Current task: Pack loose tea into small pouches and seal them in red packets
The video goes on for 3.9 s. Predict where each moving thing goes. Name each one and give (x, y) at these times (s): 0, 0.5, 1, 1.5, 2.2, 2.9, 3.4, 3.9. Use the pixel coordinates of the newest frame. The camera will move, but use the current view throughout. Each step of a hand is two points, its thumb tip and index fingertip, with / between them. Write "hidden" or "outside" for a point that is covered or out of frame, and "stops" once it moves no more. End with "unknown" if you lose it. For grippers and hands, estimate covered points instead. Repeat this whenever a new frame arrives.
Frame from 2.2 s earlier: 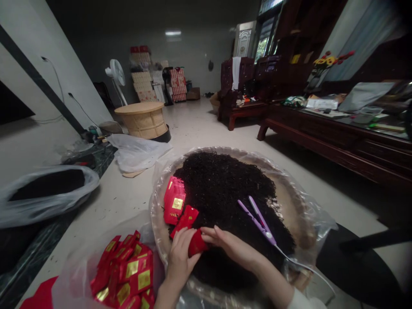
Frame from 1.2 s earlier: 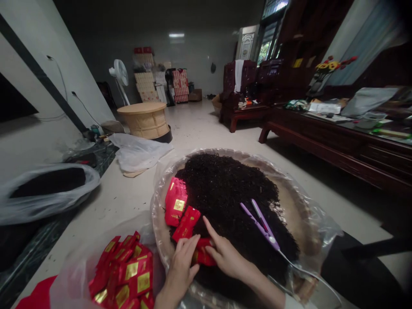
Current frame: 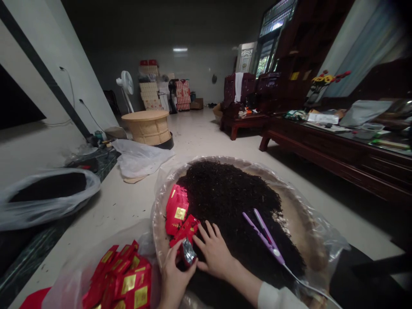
red tea packet with gold label: (187, 255) (190, 254) (211, 252) (211, 251) (212, 254) (212, 254) (210, 258) (213, 258)
handful of dark loose tea: hidden hidden (249, 242) (247, 241) (226, 235) (218, 242) hidden hidden
left hand: (191, 257)/(182, 241) (195, 255)/(187, 240) (212, 253)/(207, 230) (209, 254)/(212, 240) (206, 260)/(213, 241) (208, 256)/(209, 242) (201, 260)/(206, 243) (211, 275)/(206, 240)
right hand: (193, 267)/(192, 242) (213, 265)/(211, 264) (248, 223)/(243, 222) (250, 221)/(246, 224) (237, 215)/(222, 219) (226, 241)/(217, 231) (218, 262)/(211, 255) (221, 250)/(221, 262)

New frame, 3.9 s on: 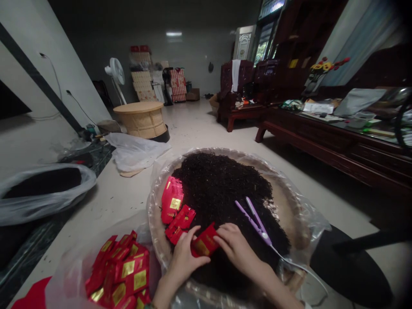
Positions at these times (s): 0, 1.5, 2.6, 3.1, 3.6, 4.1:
red tea packet with gold label: (205, 243) (212, 262) (212, 259) (217, 267) (215, 266) (211, 261)
purple heat-sealing iron: (255, 221) (255, 221) (255, 221) (255, 221) (255, 221) (244, 211)
left hand: (204, 257)/(200, 227) (213, 238)/(214, 245) (226, 263)/(218, 242) (228, 277)/(224, 255) (229, 257)/(222, 251) (222, 247)/(216, 242)
right hand: (212, 235)/(213, 246) (215, 239)/(214, 235) (216, 238)/(213, 228) (208, 240)/(211, 234) (220, 220)/(221, 219) (243, 216)/(244, 199)

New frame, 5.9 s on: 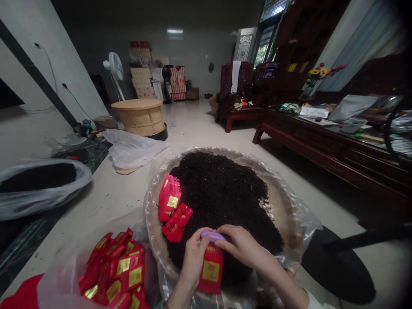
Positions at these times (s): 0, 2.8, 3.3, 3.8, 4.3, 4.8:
red tea packet with gold label: (211, 267) (208, 247) (208, 244) (123, 270) hidden hidden
purple heat-sealing iron: (216, 237) (258, 228) stops
right hand: (217, 243)/(214, 239) (210, 242)/(207, 248) (212, 233)/(209, 240) (229, 225)/(218, 228) (218, 236)/(215, 232) (234, 230)/(230, 223)

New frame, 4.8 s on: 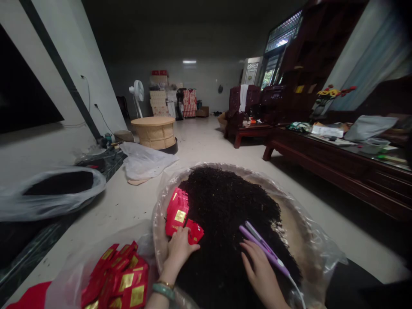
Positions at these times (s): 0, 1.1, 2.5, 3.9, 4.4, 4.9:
red tea packet with gold label: hidden (177, 219) (216, 258) (223, 270) (229, 278) (217, 264)
red tea packet with gold label: hidden hidden (210, 253) (179, 230) stops
left hand: (195, 244)/(189, 233) (174, 228)/(176, 229) (203, 254)/(204, 247) (217, 273)/(223, 268) (221, 269)/(224, 271) (208, 266)/(221, 254)
right hand: (243, 252)/(238, 244) (224, 255)/(219, 246) (231, 240)/(232, 249) (226, 276)/(218, 276) unknown

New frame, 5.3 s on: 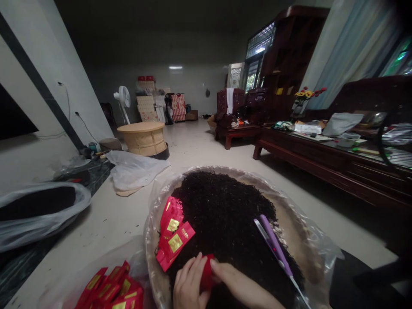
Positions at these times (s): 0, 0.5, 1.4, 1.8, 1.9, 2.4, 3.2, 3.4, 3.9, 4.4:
red tea packet with gold label: (206, 273) (190, 263) (191, 264) (201, 264) (206, 264) (215, 259) (209, 260) (200, 260) (189, 259) (197, 264)
left hand: (197, 282)/(205, 259) (193, 266)/(184, 252) (194, 264)/(186, 251) (204, 264)/(196, 248) (208, 265)/(202, 248) (214, 265)/(209, 245) (210, 263)/(204, 245) (202, 260)/(193, 247) (191, 257)/(184, 245) (198, 261)/(192, 248)
right hand: (213, 259)/(198, 284) (195, 240)/(195, 220) (216, 249)/(214, 247) (240, 225)/(234, 228) (242, 231)/(239, 229) (246, 219)/(233, 222) (219, 248)/(211, 244) (212, 227)/(203, 220) (195, 236)/(187, 228) (213, 238)/(206, 238)

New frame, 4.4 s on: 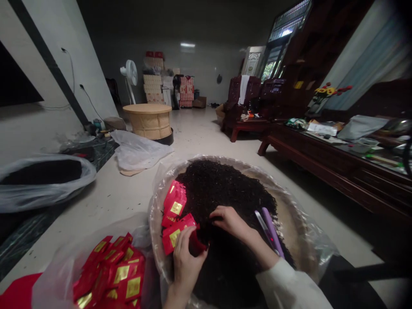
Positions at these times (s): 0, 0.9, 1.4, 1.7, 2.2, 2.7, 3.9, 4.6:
red tea packet with gold label: (198, 242) (217, 248) (217, 257) (219, 265) (222, 254) (224, 265) (230, 267) (219, 269)
left hand: (200, 240)/(195, 228) (219, 251)/(207, 232) (226, 258)/(220, 247) (226, 269)/(219, 249) (219, 273)/(222, 250) (225, 277)/(226, 258) (234, 294)/(232, 271) (232, 268)/(226, 260)
right hand: (214, 222)/(208, 221) (225, 243)/(221, 248) (240, 230)/(237, 232) (224, 236)/(228, 245) (232, 236)/(232, 246) (224, 261)/(221, 253) (223, 233)/(239, 249) (230, 222)/(232, 238)

